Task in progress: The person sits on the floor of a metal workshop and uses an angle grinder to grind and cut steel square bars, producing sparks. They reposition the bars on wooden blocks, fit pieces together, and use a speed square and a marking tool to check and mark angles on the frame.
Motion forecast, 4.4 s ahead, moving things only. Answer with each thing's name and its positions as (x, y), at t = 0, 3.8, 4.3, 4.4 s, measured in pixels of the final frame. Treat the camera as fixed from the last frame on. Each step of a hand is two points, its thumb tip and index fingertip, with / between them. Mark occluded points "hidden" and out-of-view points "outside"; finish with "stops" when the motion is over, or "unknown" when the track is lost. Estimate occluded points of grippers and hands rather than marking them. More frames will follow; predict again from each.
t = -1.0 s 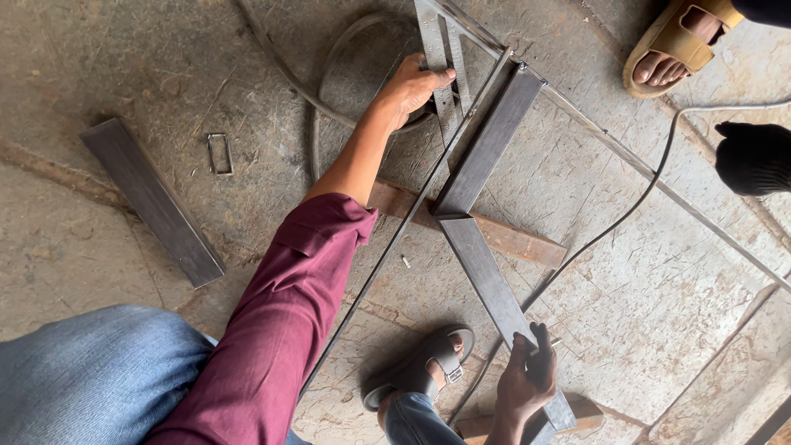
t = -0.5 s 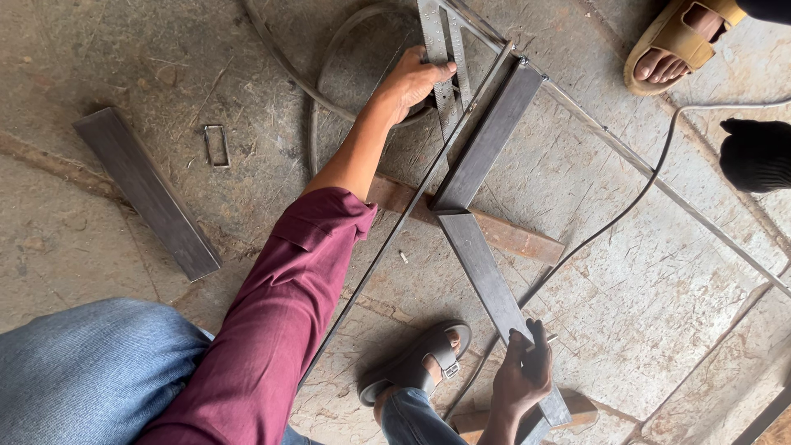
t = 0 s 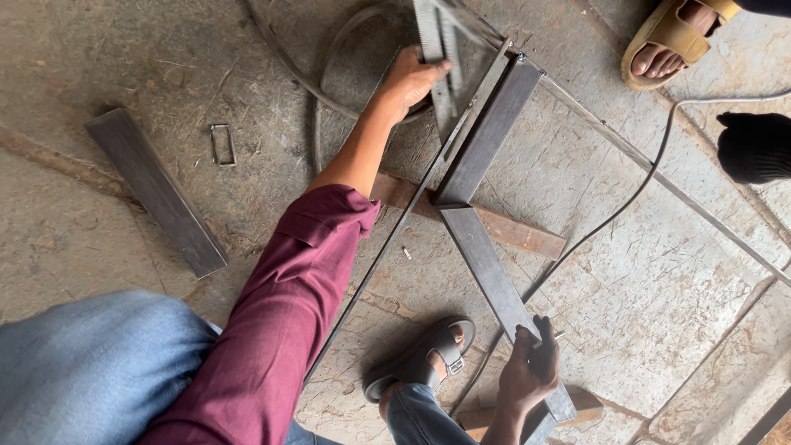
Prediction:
left hand: (463, 55)/(448, 50) (384, 257)/(379, 238) outside/(491, 417) outside

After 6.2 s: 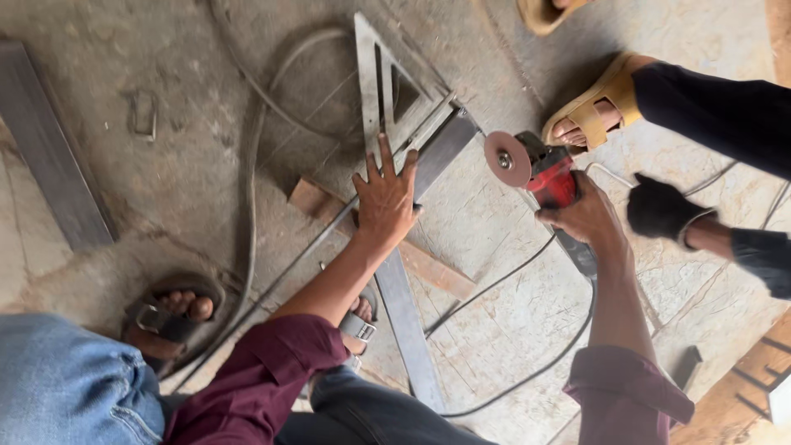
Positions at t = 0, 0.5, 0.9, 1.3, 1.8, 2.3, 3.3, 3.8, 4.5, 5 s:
red angle grinder: (555, 188) (547, 177) (547, 174) (549, 166) (549, 155) (550, 160) (563, 336) (539, 374) (528, 326) (519, 319)
long mitred steel bar: (405, 319) (405, 319) (405, 319) (405, 319) (405, 319) (405, 319) (405, 319) (405, 319) (405, 319) (408, 341)
left hand: (424, 212)/(408, 147) (417, 212)/(391, 169) (419, 212)/(392, 173) (419, 210)/(389, 174) (420, 209)/(390, 174) (420, 209)/(391, 176) (506, 416)/(526, 393) (491, 430)/(507, 413) (455, 323)/(445, 320) (379, 266)/(360, 256)
right hand: (539, 218)/(562, 186) (536, 205)/(557, 169) (534, 199)/(558, 164) (536, 194)/(558, 161) (536, 183)/(559, 151) (536, 187)/(560, 152) (549, 336)/(533, 341) (532, 375)/(517, 371) (521, 315)/(525, 318) (470, 309)/(491, 302)

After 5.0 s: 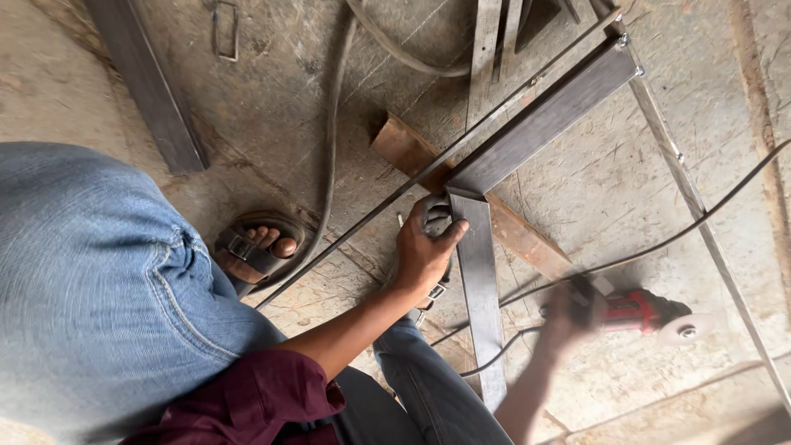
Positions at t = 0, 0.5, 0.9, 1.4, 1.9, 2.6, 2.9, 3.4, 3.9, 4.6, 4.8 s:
long mitred steel bar: (482, 303) (481, 301) (479, 306) (482, 304) (479, 293) (472, 309) (478, 340) (479, 326) (483, 368) (487, 383) (486, 384)
white marking chalk: hidden (514, 212) (512, 211) (505, 209) (511, 207) (492, 364) (420, 421) (342, 392) (331, 380) stops
left hand: (466, 224)/(446, 207) (470, 229)/(450, 200) (468, 232)/(452, 203) (449, 223)/(444, 203) (428, 221)/(428, 196) (480, 295)/(504, 277) (471, 331)/(503, 326) (448, 363)/(498, 358) (457, 362)/(493, 353) (461, 376)/(491, 365) (461, 376)/(491, 365)
right hand: (560, 283)/(588, 280) (459, 245)/(500, 207) (459, 247)/(500, 208) (455, 245)/(489, 203) (466, 239)/(495, 203) (476, 356)/(484, 355) (418, 403)/(421, 406) (357, 377)/(348, 394) (345, 364)/(335, 377) stops

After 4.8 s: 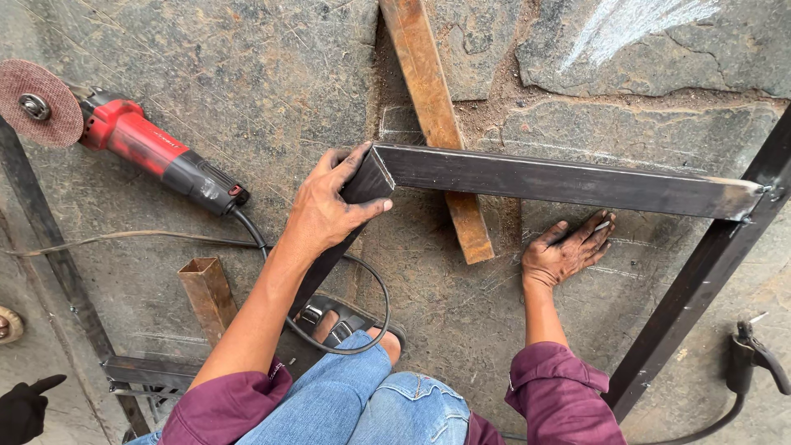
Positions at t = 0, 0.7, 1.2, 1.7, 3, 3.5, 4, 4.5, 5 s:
long mitred steel bar: (315, 272) (316, 273) (317, 275) (324, 281) (293, 301) (314, 290) (303, 261) stops
white marking chalk: (602, 226) (602, 228) (604, 229) (607, 230) (618, 231) (611, 222) (486, 229) (339, 237) (164, 247)
left hand: (388, 207)/(367, 142) (390, 206)/(365, 144) (389, 207)/(365, 147) (394, 207)/(364, 146) (401, 208)/(379, 153) (395, 204)/(363, 139) (145, 368)/(124, 364) (279, 339)/(283, 331) (274, 336)/(273, 332)
right hand: (565, 220)/(608, 212) (565, 221)/(609, 215) (567, 221)/(611, 215) (569, 222)/(613, 215) (578, 225)/(623, 217) (574, 216)/(621, 206) (600, 171)/(655, 160) (428, 105)/(431, 60) (196, 256)/(185, 249)

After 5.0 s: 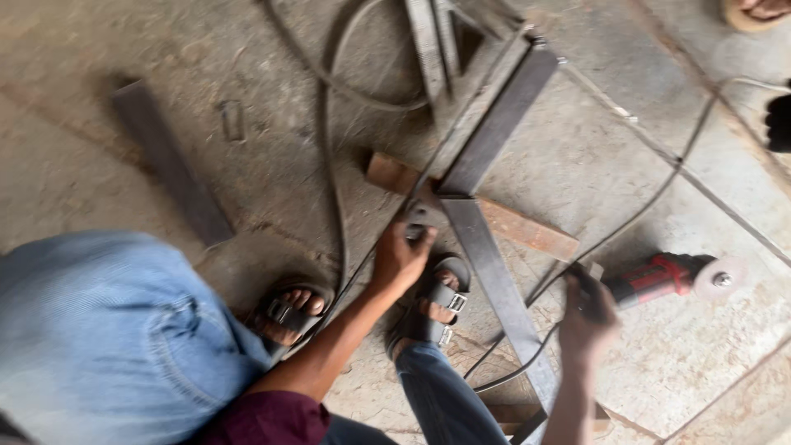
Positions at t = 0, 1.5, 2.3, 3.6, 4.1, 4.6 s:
metal speed square: (447, 43) (449, 42) (575, 171) (550, 126) stops
white marking chalk: (596, 271) (577, 213) hidden hidden hidden hidden
left hand: (431, 228)/(418, 205) (425, 18)/(406, 6) (519, 208)/(528, 199) (446, 176)/(432, 172) stops
right hand: (572, 281)/(577, 268) (549, 220)/(557, 205) (572, 195)/(561, 182) (561, 137)/(550, 135) stops

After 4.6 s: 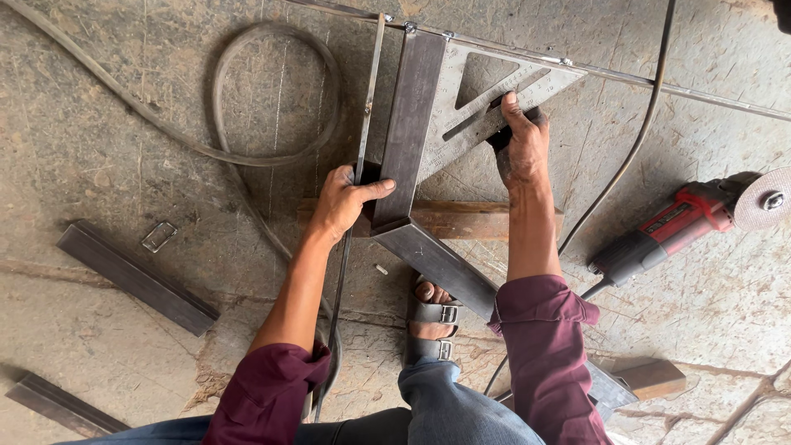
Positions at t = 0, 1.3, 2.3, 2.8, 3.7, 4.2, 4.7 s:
metal speed square: (484, 96) (500, 89) (499, 97) (491, 100) (486, 102) (489, 106) (482, 104)
left hand: (391, 185)/(389, 182) (445, 190)/(362, 108) (432, 187)/(392, 127) (425, 189)/(385, 131) (420, 191)/(386, 128) (417, 192)/(381, 137) (418, 193)/(382, 130)

